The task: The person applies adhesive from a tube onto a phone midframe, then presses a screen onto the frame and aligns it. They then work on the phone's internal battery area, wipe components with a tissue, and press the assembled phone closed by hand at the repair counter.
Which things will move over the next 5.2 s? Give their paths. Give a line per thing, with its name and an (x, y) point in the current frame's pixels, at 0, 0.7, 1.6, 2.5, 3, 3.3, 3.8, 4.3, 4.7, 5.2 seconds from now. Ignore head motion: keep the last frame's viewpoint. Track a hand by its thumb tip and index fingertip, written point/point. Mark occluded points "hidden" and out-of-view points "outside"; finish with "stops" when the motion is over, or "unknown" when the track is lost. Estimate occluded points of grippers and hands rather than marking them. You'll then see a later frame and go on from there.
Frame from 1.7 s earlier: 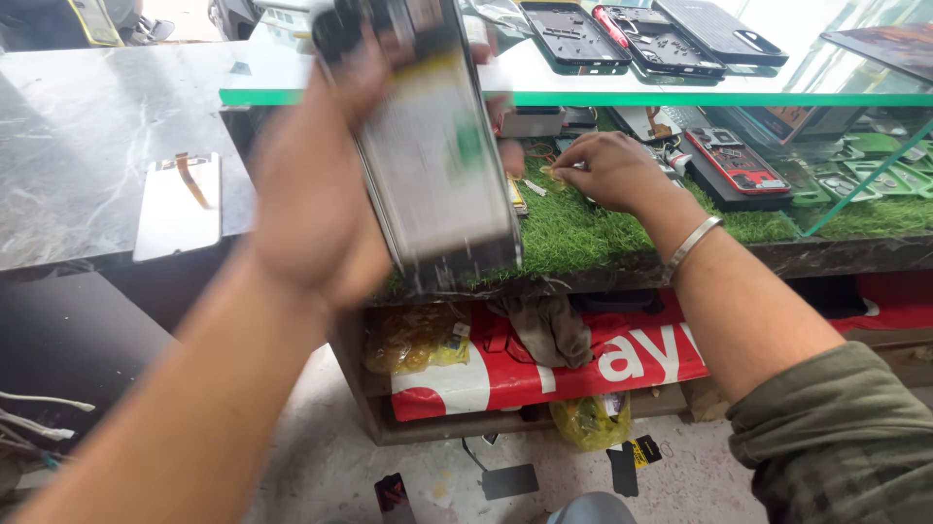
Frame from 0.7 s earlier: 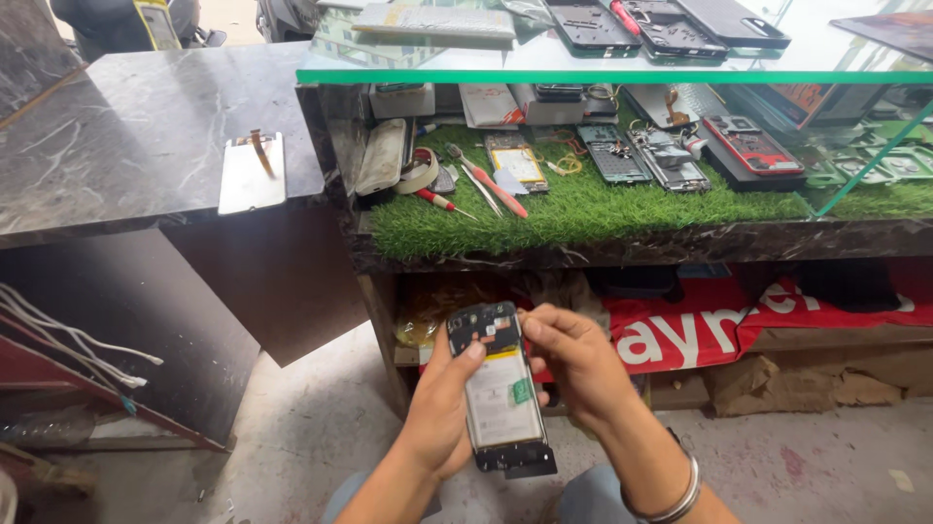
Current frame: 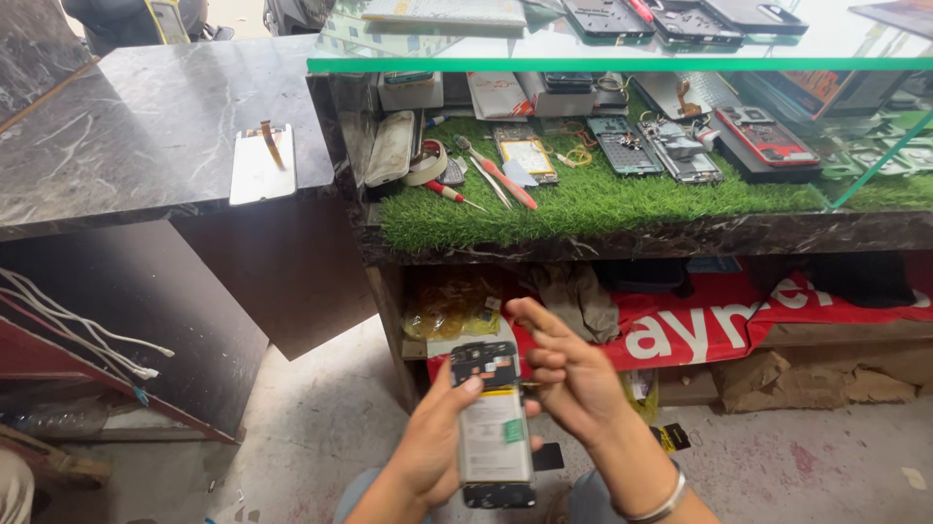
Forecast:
black smartphone with exposed battery: (491, 424) (505, 394) (430, 310) (502, 413) (498, 413) (488, 406) (503, 416) (494, 396) (494, 398) (484, 373)
yellow rubber band: (528, 378) (529, 351) (479, 330) (524, 399) (514, 394) (510, 405) (522, 431) (517, 397) (513, 395) (498, 359)
left hand: (475, 377)/(491, 352) (498, 365)/(511, 346) (381, 295)/(392, 267) (508, 422)/(514, 395) (498, 413)/(505, 391) (473, 376)/(485, 355) (483, 379)/(492, 355) (471, 362)/(478, 338) (471, 360)/(478, 340) (449, 356)/(441, 334)
right hand: (548, 331)/(522, 302) (519, 407)/(506, 324) (640, 394)/(625, 428) (542, 391)/(516, 385) (523, 392)/(519, 397) (561, 350)/(540, 344) (519, 403)/(518, 381) (542, 392)/(516, 384) (513, 422)/(510, 391) (538, 401)/(544, 366)

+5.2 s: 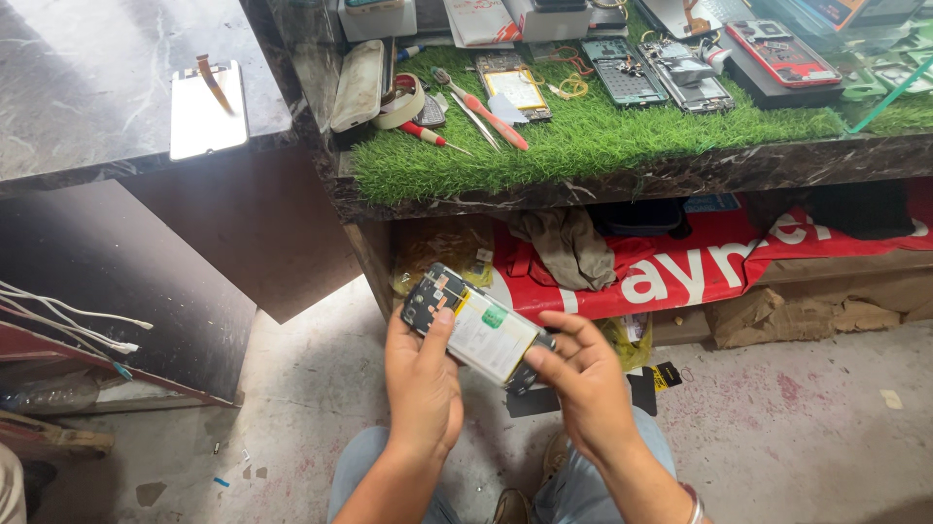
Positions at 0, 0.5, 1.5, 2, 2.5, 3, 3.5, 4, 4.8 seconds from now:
black smartphone with exposed battery: (478, 329) (507, 395) (454, 352) (479, 360) (446, 377) (487, 378) (432, 297) (412, 283) (496, 391)
yellow rubber band: (491, 314) (482, 377) (428, 349) (454, 357) (422, 373) (470, 356) (434, 330) (392, 299) (489, 394)
yellow rubber band: (570, 87) (570, 87) (582, 58) (511, 321) (535, 326) (548, 308) (488, 373) (459, 312) (511, 384)
left hand: (440, 313)/(431, 291) (510, 389)/(519, 358) (451, 336)/(462, 311) (478, 346)/(484, 318) (441, 356)/(459, 334) (497, 362)/(500, 334) (426, 287)/(425, 267) (376, 279)/(380, 246) (494, 389)/(499, 370)
right hand: (535, 354)/(540, 318) (514, 327)/(509, 294) (581, 41)/(582, 35) (525, 326)/(511, 320) (649, 298)/(632, 289) (535, 357)/(527, 271) (500, 432)/(515, 443) (612, 340)/(587, 357) (547, 389)/(502, 356)

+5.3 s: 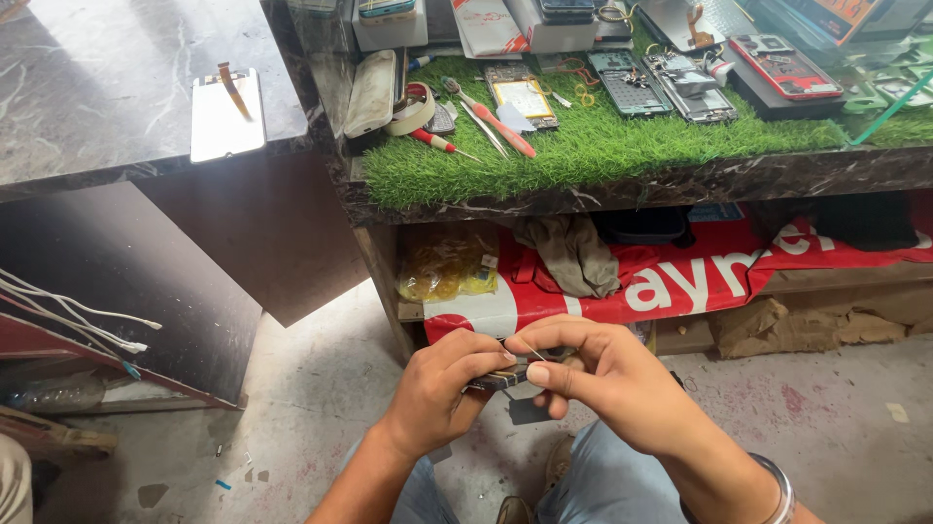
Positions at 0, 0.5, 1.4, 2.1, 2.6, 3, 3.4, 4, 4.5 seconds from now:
black smartphone with exposed battery: (503, 376) (504, 372) (525, 390) (504, 415) (506, 418) (489, 401) (502, 412) stops
yellow rubber band: (504, 378) (493, 375) (508, 381) (487, 411) (488, 419) (471, 403) (483, 414) stops
yellow rubber band: (534, 354) (521, 359) (558, 393) (522, 417) (521, 419) (503, 400) (509, 412) (520, 410) (518, 406)
left hand: (502, 383)/(505, 358) (504, 380)/(503, 355) (522, 413)/(494, 328) (504, 384)/(504, 365) (500, 381)/(502, 365) (482, 370)/(482, 356) (492, 374)/(502, 357) (493, 381)/(492, 363) (490, 375)/(489, 354)
right hand: (536, 372)/(515, 352) (538, 375)/(523, 352) (557, 353)/(530, 335) (566, 341)/(537, 327) (563, 360)/(543, 331) (547, 395)/(530, 374) (596, 351)/(538, 332) (575, 373)/(524, 333) (576, 393)/(531, 353)

